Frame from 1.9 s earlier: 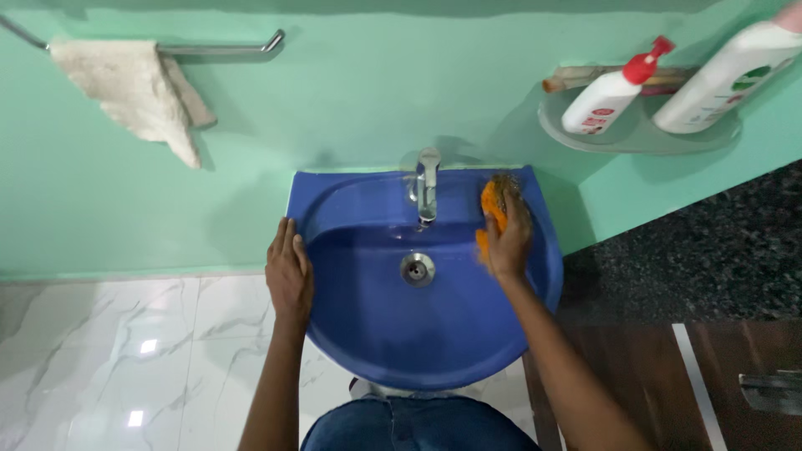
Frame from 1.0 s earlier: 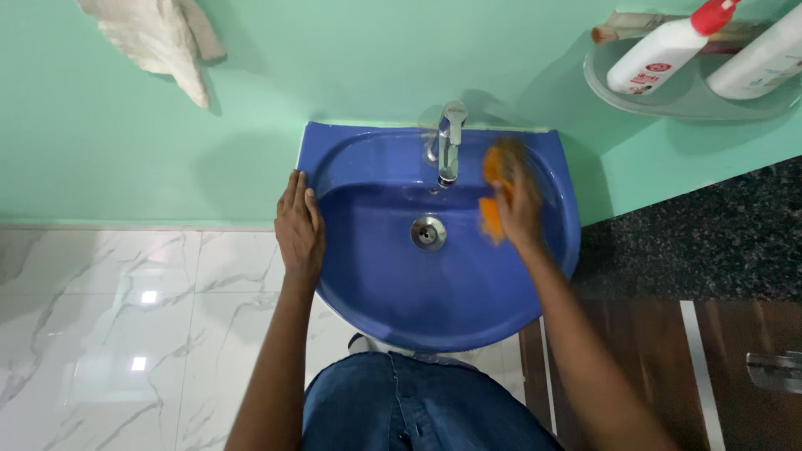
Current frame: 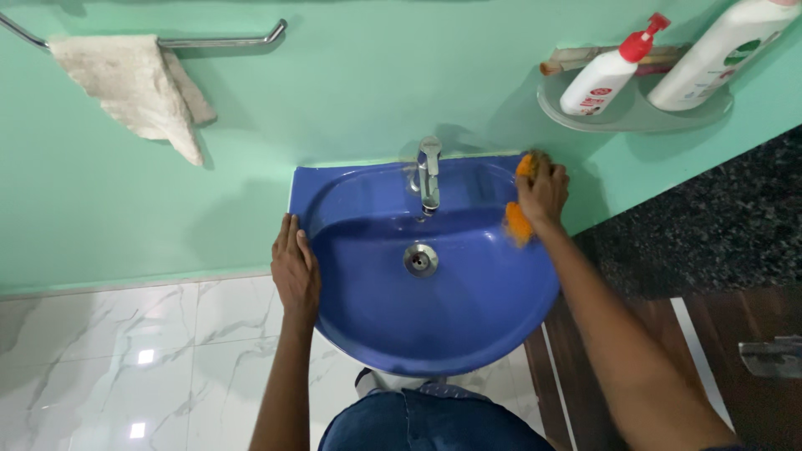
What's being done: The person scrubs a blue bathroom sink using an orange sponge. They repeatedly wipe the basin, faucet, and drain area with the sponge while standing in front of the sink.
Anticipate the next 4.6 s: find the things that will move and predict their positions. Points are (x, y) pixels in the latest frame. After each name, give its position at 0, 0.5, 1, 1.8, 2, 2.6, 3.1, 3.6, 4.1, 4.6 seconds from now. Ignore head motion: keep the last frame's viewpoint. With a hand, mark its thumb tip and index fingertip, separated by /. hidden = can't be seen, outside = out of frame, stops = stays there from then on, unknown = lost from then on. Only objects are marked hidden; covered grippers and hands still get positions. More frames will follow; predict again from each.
orange sponge with steel wool: (526, 188) (492, 184) (519, 197) (539, 277) (395, 356) (444, 310) (498, 257) (502, 268) (485, 306) (462, 323)
right hand: (520, 175)/(537, 153) (484, 189)/(487, 163) (511, 187)/(524, 161) (505, 317)/(514, 275) (393, 357)/(390, 334) (442, 312)/(443, 303) (473, 282)/(477, 271) (490, 302)/(483, 280) (474, 318)/(475, 309) (452, 330)/(447, 321)

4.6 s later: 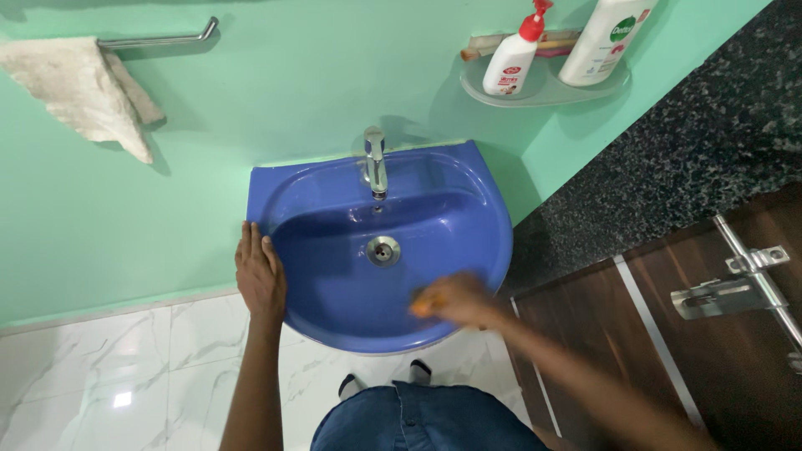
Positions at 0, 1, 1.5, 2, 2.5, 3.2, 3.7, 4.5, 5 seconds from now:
orange sponge with steel wool: (429, 303) (367, 322) (382, 313) (462, 247) (455, 259) (467, 244) (399, 310) (458, 252) (410, 306)
right hand: (419, 310)/(415, 304) (373, 331)/(369, 315) (378, 325)/(375, 308) (450, 276)/(451, 262) (450, 274)/(439, 271) (464, 263)/(455, 259) (401, 312)/(392, 300) (448, 270)/(446, 261) (407, 314)/(400, 303)

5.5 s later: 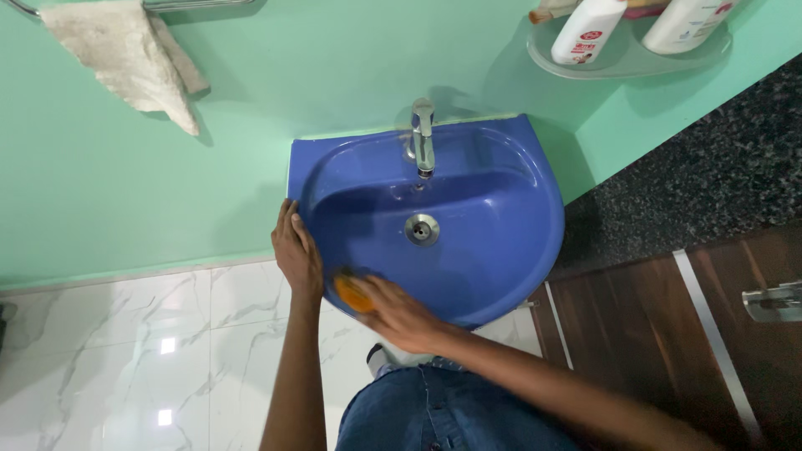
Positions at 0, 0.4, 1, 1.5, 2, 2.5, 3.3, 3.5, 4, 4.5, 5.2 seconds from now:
orange sponge with steel wool: (355, 292) (384, 310) (361, 305) (357, 311) (375, 311) (389, 314) (503, 295) (435, 313) (502, 284) (570, 218) (562, 198)
right hand: (365, 317)/(364, 280) (395, 338)/(382, 312) (372, 338)/(363, 327) (379, 345)/(370, 334) (393, 349)/(386, 339) (412, 352)/(403, 342) (500, 324)/(485, 315) (455, 340)/(436, 332) (503, 315)/(491, 300) (559, 210)/(565, 205) (550, 190)/(558, 183)

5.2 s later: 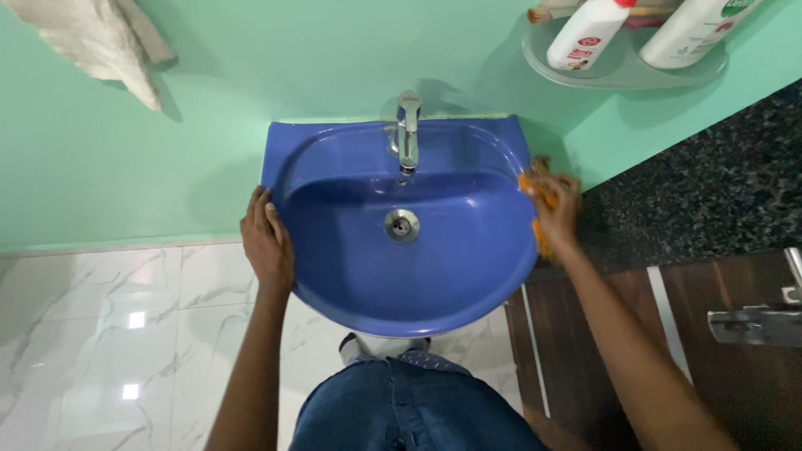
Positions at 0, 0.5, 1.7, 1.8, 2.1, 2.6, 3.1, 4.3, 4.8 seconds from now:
orange sponge with steel wool: (540, 203) (545, 220) (544, 212) (541, 197) (543, 209) (542, 210) (409, 297) (292, 161) (307, 181)
right hand: (529, 195)/(537, 187) (533, 206)/(542, 199) (534, 199)/(543, 193) (531, 186)/(538, 179) (532, 201)/(538, 196) (532, 204)/(540, 198) (408, 304)/(402, 297) (298, 183)/(294, 152) (307, 181)/(302, 153)

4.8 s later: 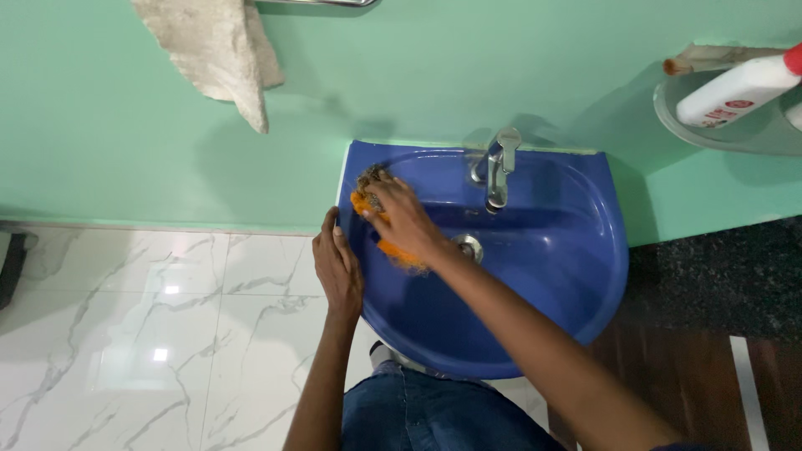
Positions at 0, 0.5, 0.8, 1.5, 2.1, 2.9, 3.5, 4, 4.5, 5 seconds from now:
orange sponge with steel wool: (378, 207) (380, 211) (383, 211) (418, 210) (444, 219) (378, 207) (402, 209) (530, 232) (547, 238) (530, 236)
right hand: (378, 206)/(377, 177) (376, 211)/(375, 188) (374, 210)/(373, 185) (409, 207)/(415, 177) (431, 214)/(442, 186) (390, 236)/(372, 191) (407, 236)/(397, 193) (520, 235)/(533, 195) (531, 240)/(550, 201) (517, 239)/(534, 200)

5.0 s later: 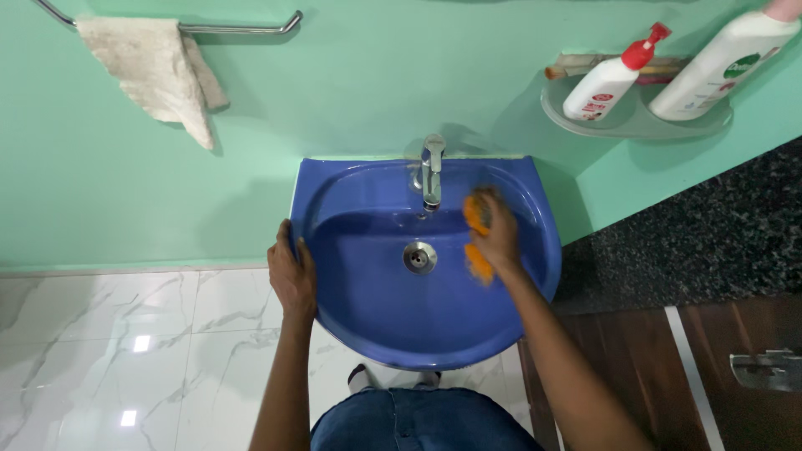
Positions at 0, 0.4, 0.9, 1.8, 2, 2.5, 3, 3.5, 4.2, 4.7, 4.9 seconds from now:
orange sponge with steel wool: (480, 225) (458, 206) (455, 213) (458, 198) (494, 199) (493, 190) (485, 197) (466, 198) (495, 207) (479, 210) (489, 203)
left hand: (299, 240)/(284, 221) (301, 240)/(285, 221) (301, 241)/(285, 223) (300, 240)/(285, 222) (300, 240)/(285, 222) (301, 239)/(285, 221) (300, 239)/(285, 222) (301, 240)/(286, 221) (302, 239)/(288, 212) (318, 241)/(299, 209) (319, 238)/(299, 209)
right hand: (469, 230)/(478, 193) (455, 214)/(463, 178) (449, 208)/(467, 178) (453, 204)/(470, 181) (479, 204)/(494, 187) (480, 200)/(495, 178) (480, 199)/(493, 183) (468, 201)/(480, 181) (488, 211)/(502, 190) (470, 222)/(487, 191) (470, 217)/(491, 193)

